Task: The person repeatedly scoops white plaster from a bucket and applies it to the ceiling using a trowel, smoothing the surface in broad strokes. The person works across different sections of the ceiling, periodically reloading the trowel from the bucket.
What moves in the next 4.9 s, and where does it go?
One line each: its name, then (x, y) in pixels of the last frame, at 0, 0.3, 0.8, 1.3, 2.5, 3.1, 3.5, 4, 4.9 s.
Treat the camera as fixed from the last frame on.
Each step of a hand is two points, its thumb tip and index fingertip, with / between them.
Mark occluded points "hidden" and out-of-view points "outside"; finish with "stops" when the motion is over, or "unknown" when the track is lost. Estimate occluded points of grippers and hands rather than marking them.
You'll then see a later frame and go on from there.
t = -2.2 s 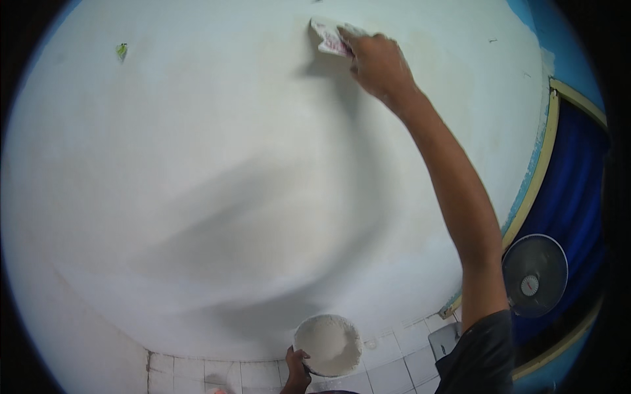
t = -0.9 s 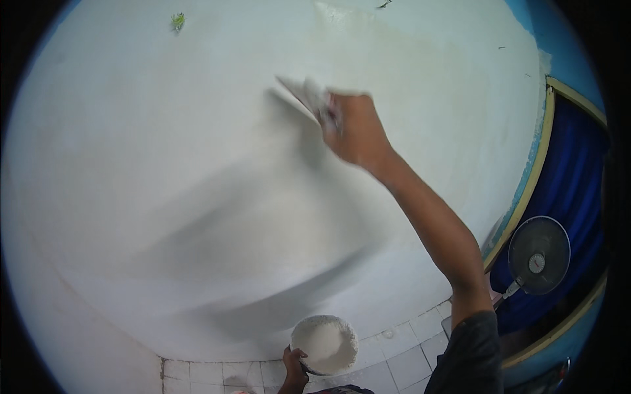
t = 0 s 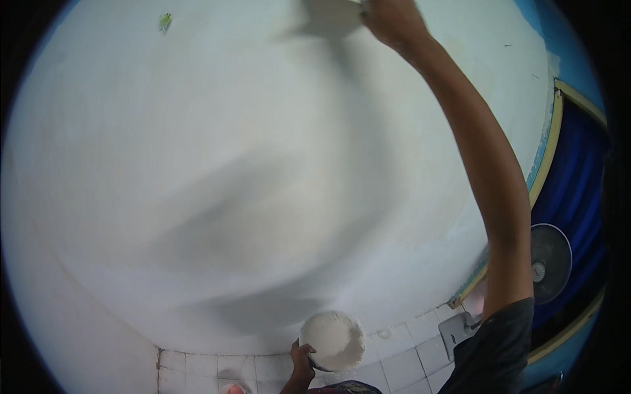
plaster-covered flat trowel: (357, 4) (303, 92) (368, 2) (338, 247) (341, 327) (313, 348) (343, 283) (303, 21) (340, 35)
round bucket of white plaster: (332, 341) (331, 342) (333, 341) (334, 343) (328, 347) (304, 357) (313, 348) (315, 350) (303, 350)
left hand: (313, 350)/(307, 337) (310, 349)/(306, 339) (312, 349)/(308, 337) (314, 356)/(311, 343) (309, 367)/(302, 349) (279, 373)/(278, 353) (286, 365)/(284, 348) (293, 366)/(290, 361) (282, 362)/(278, 349)
right hand: (366, 3)/outside (322, 107)/(305, 77) (381, 31)/(365, 6) (361, 264)/(347, 244) (349, 342)/(343, 324) (318, 359)/(316, 347) (349, 287)/(344, 275) (320, 52)/(303, 13) (352, 36)/(366, 42)

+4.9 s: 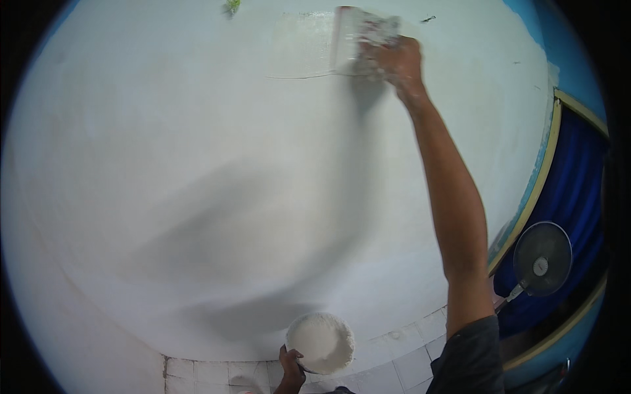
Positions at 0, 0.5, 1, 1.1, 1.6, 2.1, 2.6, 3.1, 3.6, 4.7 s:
plaster-covered flat trowel: (359, 41) (379, 2) (349, 99) (353, 23) (334, 126) (294, 36) (320, 32) (306, 115) (292, 17) (357, 80)
round bucket of white plaster: (320, 343) (332, 341) (324, 343) (327, 342) (318, 343) (305, 349) (303, 348) (310, 340) (311, 341) (326, 359)
left hand: (300, 355)/(296, 343) (310, 352)/(308, 340) (304, 355)/(299, 342) (304, 355)/(299, 341) (296, 355)/(290, 341) (282, 359)/(280, 349) (281, 355)/(280, 347) (286, 351)/(285, 344) (286, 346)/(287, 346) (303, 369)/(299, 360)
right hand: (370, 42)/(381, 48) (388, 10)/outside (372, 105)/(352, 83) (368, 45)/(350, 22) (352, 142)/(330, 112) (319, 58)/(304, 33) (350, 57)/(329, 24) (320, 131)/(299, 97) (306, 8)/(309, 9) (384, 99)/(370, 69)

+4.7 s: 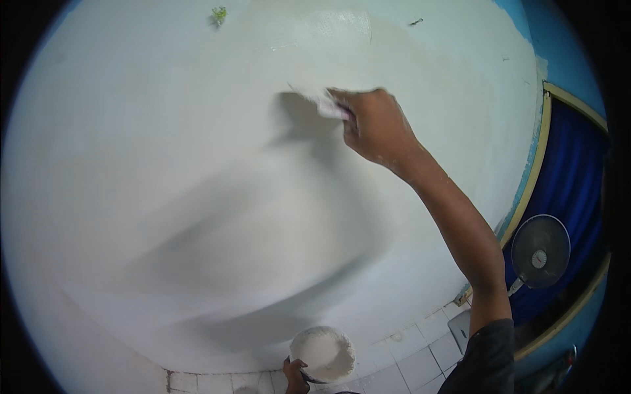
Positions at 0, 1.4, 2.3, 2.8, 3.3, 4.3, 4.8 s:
plaster-covered flat trowel: (324, 102) (317, 181) (317, 48) (333, 180) (382, 38) (336, 363) (348, 352)
round bucket of white plaster: (322, 355) (329, 364) (329, 363) (327, 363) (337, 363) (341, 365) (340, 370)
left hand: (301, 363)/(297, 355) (312, 374)/(307, 365) (309, 374)/(306, 363) (306, 375)/(303, 370) (313, 374)/(314, 364) (323, 386)/(317, 371) (323, 390)/(316, 376)
right hand: (349, 117)/(336, 92) (344, 188)/(330, 162) (348, 68)/(331, 49) (350, 194)/(337, 164) (392, 64)/(383, 40) (351, 374)/(343, 359) (360, 363)/(353, 346)

